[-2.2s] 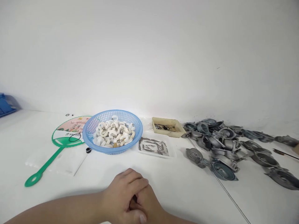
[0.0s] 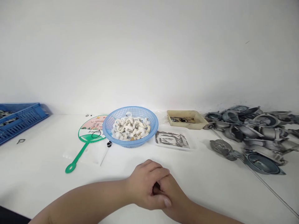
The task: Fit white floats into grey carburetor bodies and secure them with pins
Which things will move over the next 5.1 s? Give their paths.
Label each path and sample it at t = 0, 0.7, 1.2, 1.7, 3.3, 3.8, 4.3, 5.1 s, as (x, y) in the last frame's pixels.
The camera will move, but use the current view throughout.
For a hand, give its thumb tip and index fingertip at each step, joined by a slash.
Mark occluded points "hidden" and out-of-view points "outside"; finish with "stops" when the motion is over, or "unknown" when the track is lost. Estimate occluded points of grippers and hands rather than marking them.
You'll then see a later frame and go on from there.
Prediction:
grey carburetor body: hidden hidden hidden hidden (67, 129) (69, 127) (75, 141) (159, 176)
left hand: (172, 209)/(171, 173) (170, 202)/(169, 171) (162, 180)/(165, 170) (160, 187)/(166, 173) (72, 131)/(61, 128) (74, 130)/(62, 125) (79, 148)/(67, 132) (153, 189)/(155, 152)
right hand: (149, 192)/(148, 189) (148, 183)/(151, 188) (152, 183)/(155, 189) (149, 184)/(162, 192) unknown

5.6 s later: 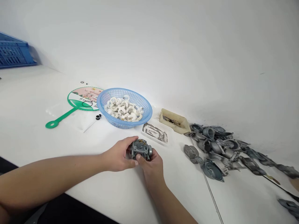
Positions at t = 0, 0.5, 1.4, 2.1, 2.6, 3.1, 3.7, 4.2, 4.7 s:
white plastic float: hidden hidden hidden hidden (136, 146) (134, 142) (135, 144) (138, 142) (134, 137)
left hand: (137, 162)/(139, 138) (131, 156)/(139, 138) (128, 111)/(131, 106) (127, 108)/(129, 106) (134, 151)/(139, 146) (134, 150)/(137, 134) (138, 148)/(138, 140) (138, 143)/(139, 140) (135, 129)/(132, 130)
right hand: (137, 153)/(141, 149) (133, 154)/(144, 138) (137, 154)/(142, 139) stops

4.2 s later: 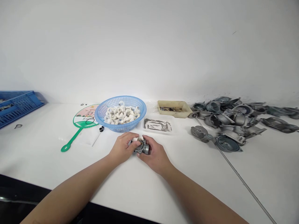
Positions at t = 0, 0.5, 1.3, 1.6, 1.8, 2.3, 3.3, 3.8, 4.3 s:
white plastic float: (138, 139) (132, 135) (136, 143) stops
left hand: (138, 140)/(139, 137) (130, 128)/(130, 130) (137, 134)/(136, 139) (136, 138)/(138, 139) (138, 142)/(138, 139) (142, 147)/(139, 138) (145, 151)/(143, 137) (136, 148)/(142, 136) (135, 148)/(140, 136)

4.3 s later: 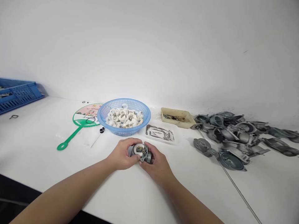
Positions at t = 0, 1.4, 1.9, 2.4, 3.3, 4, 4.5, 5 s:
right hand: (141, 161)/(144, 142) (139, 159)/(143, 143) (139, 158)/(142, 142) (149, 157)/(153, 141) (155, 128)/(153, 127) (155, 127)/(154, 126) (156, 125)/(154, 123) (161, 123)/(162, 118)

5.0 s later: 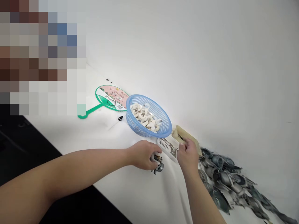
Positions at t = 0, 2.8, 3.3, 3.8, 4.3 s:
thin metal pin: hidden hidden (161, 175) (160, 169) (160, 169)
right hand: (181, 144)/(182, 138) outside (164, 174)/(161, 176) (163, 170)/(159, 172) (164, 171)/(160, 173)

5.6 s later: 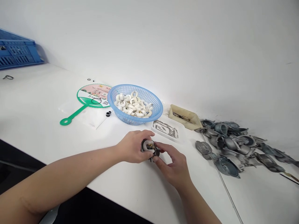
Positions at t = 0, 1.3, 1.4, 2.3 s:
left hand: (150, 153)/(155, 135) (151, 154)/(151, 141) stops

